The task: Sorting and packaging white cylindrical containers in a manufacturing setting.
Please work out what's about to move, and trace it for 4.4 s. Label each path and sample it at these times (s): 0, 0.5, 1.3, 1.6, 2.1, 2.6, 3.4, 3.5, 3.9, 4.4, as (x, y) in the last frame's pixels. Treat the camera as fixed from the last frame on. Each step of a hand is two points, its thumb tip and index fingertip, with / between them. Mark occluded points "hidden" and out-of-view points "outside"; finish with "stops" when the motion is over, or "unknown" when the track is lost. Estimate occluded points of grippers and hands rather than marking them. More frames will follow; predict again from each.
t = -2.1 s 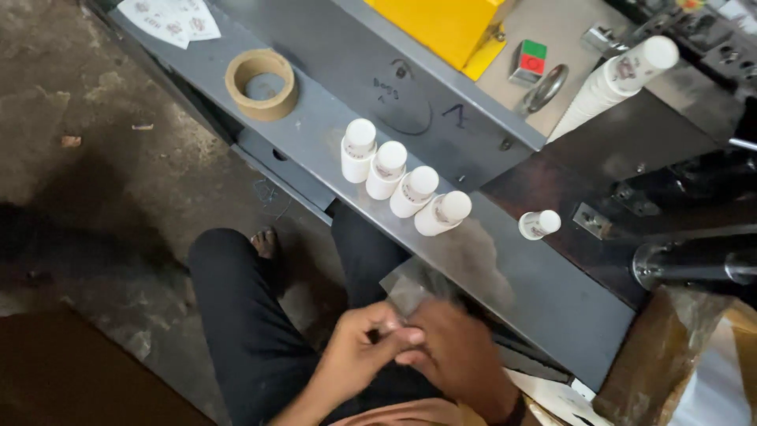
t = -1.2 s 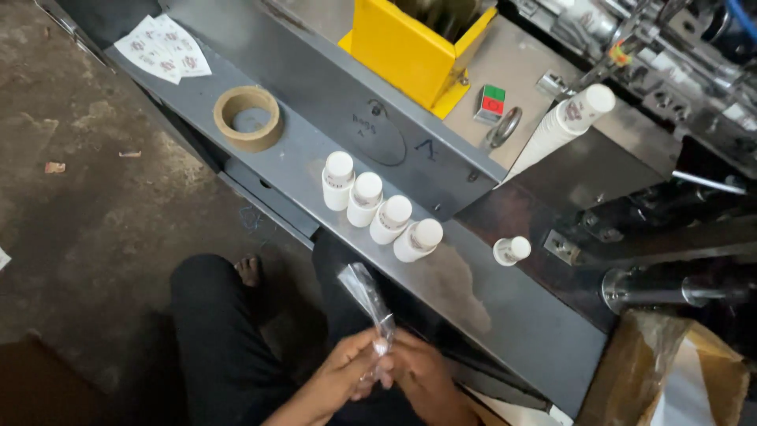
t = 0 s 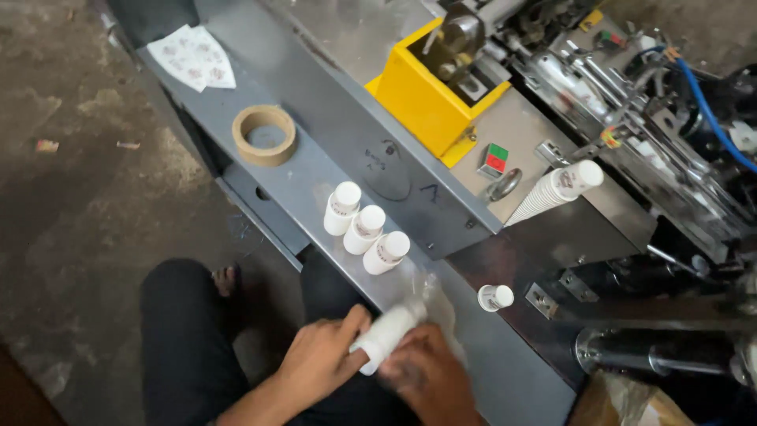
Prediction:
short stack of white paper cups: (384, 336) (349, 363) hidden hidden hidden hidden hidden hidden hidden hidden
short stack of white paper cups: (386, 252) (386, 252) (386, 252) (386, 252) (386, 252) (398, 265) (336, 382) (330, 394) hidden hidden
clear plastic sleeve: (405, 315) (348, 346) hidden hidden hidden hidden hidden hidden hidden hidden
clear plastic sleeve: hidden hidden (400, 360) (355, 343) (367, 310) (356, 247) (338, 378) (333, 391) hidden hidden
left hand: (366, 357)/(365, 330) (342, 361)/(352, 335) (379, 367)/(381, 375) (306, 325)/(312, 335) (358, 357)/(353, 357) (381, 311)/(395, 292) (357, 357)/(367, 336) (359, 362)/(364, 348) unknown
right hand: (385, 371)/(393, 359) (353, 347)/(356, 331) (378, 409)/(390, 340) (428, 354)/(441, 348) (379, 391)/(369, 396) (427, 276)/(424, 258) (358, 370)/(370, 343) (354, 381)/(366, 353) outside outside

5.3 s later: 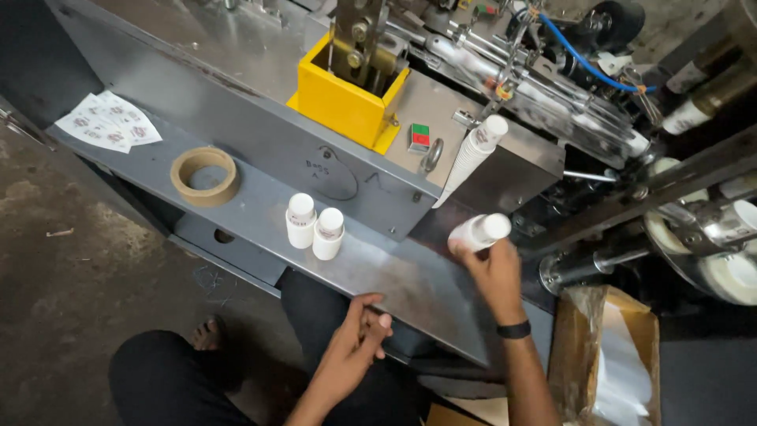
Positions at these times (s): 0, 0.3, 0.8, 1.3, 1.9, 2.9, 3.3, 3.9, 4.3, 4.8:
tall stack of white paper cups: (471, 159) (471, 159) (427, 222) (422, 217) (431, 243) hidden hidden hidden hidden hidden
medium stack of white paper cups: (481, 232) (520, 111) hidden hidden hidden hidden hidden hidden hidden hidden
short stack of white paper cups: hidden hidden hidden (353, 252) (341, 242) stops
short stack of white paper cups: hidden hidden hidden hidden hidden (360, 277) (366, 276) (376, 275) (363, 272) (368, 270)
few nested white paper cups: hidden hidden hidden hidden hidden hidden (422, 267) (438, 244) (393, 272) (434, 236)
left hand: (381, 319)/(381, 298) (407, 316)/(400, 294) (375, 273)/(343, 254) (368, 271)/(334, 256) (385, 279)/(354, 264) (406, 299)/(379, 276) (405, 295)/(379, 275) (404, 299)/(377, 281) (399, 300)/(378, 280) (401, 296)/(366, 277)
right hand: (457, 246)/(477, 234) (479, 136)/(503, 127) (407, 240)/(418, 198) (367, 254)/(379, 208) (391, 267)/(401, 225) (394, 298)/(396, 257) (405, 286)/(418, 249) (423, 253)/(447, 233) (389, 285)/(395, 250) (428, 244)/(454, 223)

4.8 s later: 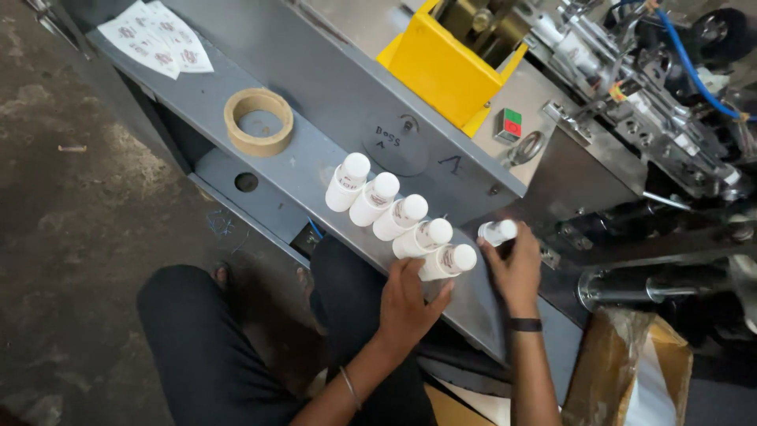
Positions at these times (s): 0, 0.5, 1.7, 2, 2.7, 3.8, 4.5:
short stack of white paper cups: (446, 262) (475, 263) (475, 263) (475, 263) (475, 263) (446, 366) hidden
few nested white paper cups: (497, 233) (525, 228) stops
clear plastic sleeve: hidden hidden (421, 357) (398, 314) (403, 326) (434, 348) hidden
left hand: (450, 289)/(421, 262) (428, 296)/(412, 277) (400, 327)/(378, 335) (417, 364)/(400, 365) (409, 349)/(397, 349) (429, 366)/(423, 332) unknown
right hand: (488, 240)/(521, 224) (685, 348)/(702, 334) (454, 369)/(458, 358) (416, 388)/(431, 360) (409, 366)/(420, 360) (457, 360)/(464, 332) (671, 376)/(673, 368)

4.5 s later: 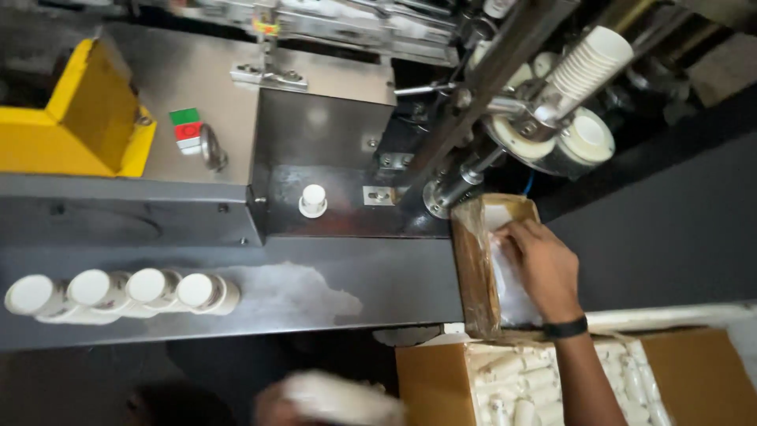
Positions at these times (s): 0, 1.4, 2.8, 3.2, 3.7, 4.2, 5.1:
short stack of white paper cups: (207, 293) (207, 293) (219, 285) (230, 281) (265, 295) outside hidden
clear plastic sleeve: (509, 266) (204, 399) (137, 324) (181, 272) (254, 284) outside hidden
right hand: (497, 242)/(496, 233) (311, 340)/(323, 335) (244, 262)/(212, 257) (264, 266)/(228, 261) (274, 323)/(271, 312) outside (341, 401)/(310, 332)

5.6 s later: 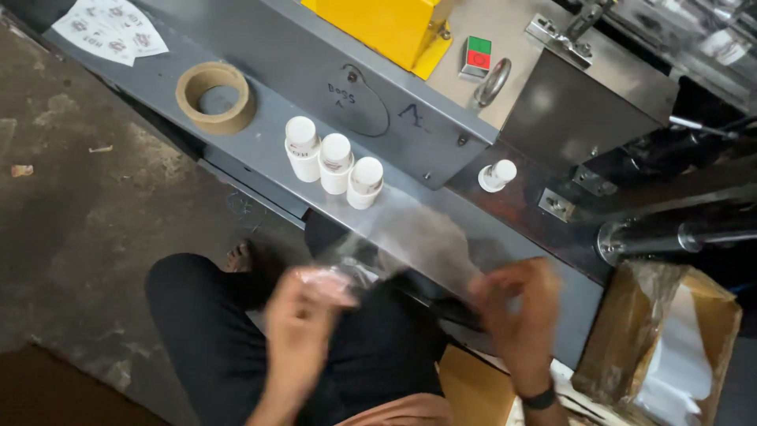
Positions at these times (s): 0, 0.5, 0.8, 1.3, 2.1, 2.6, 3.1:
short stack of white paper cups: (364, 183) (364, 183) (364, 183) (375, 246) (369, 342) hidden hidden
clear plastic sleeve: (384, 260) (362, 263) (372, 244) (378, 241) (369, 342) hidden hidden
clear plastic sleeve: hidden hidden hidden hidden hidden (696, 371) (454, 323)
left hand: (324, 286)/(336, 298) (361, 299)/(360, 304) (369, 290)/(372, 274) (358, 285)/(354, 266) (374, 336)/(373, 326) (471, 401)/(474, 385) (445, 313)/(447, 318)
right hand: (470, 284)/(484, 282) (390, 331)/(394, 333) (393, 278)/(400, 274) (372, 302)/(380, 295) (564, 310)/(558, 299) (699, 329)/(707, 329) (453, 337)/(462, 297)

